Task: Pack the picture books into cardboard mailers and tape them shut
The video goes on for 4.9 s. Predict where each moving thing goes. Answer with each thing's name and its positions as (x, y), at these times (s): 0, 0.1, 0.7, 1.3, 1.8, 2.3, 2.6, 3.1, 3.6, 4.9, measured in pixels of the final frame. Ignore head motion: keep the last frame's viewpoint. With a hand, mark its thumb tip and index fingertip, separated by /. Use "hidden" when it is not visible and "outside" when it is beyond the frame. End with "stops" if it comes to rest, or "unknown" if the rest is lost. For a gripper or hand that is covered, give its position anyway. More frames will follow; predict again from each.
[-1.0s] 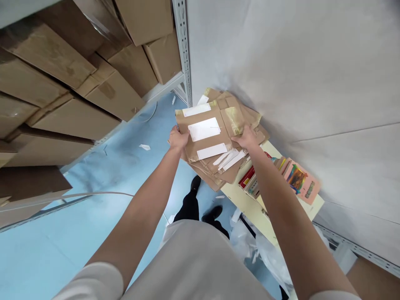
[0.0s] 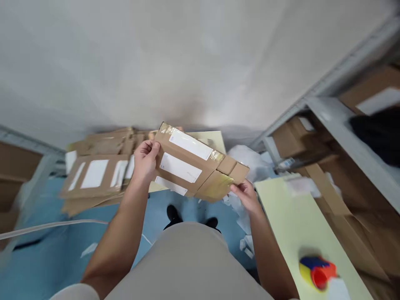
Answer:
brown cardboard mailer box with white labels: (195, 167) (239, 177) (323, 214) (331, 221) (324, 225) (328, 226) (330, 227) (331, 230) (324, 229) (315, 228)
left hand: (158, 143)/(156, 148) (212, 148)/(205, 150) (315, 186)/(305, 182) (327, 199)/(320, 197) (318, 202)/(309, 202) (317, 197)/(309, 197) (319, 197)/(310, 197) (315, 214)/(315, 212) (293, 220)/(312, 210) (308, 211)/(310, 205)
right hand: (230, 186)/(229, 177) (282, 200)/(281, 187) (348, 254)/(342, 257) (363, 259)/(354, 258) (347, 250)/(360, 243) (331, 251)/(328, 243) (337, 260)/(325, 242) (334, 255)/(323, 242) (333, 254)/(332, 249) (334, 256)/(333, 248)

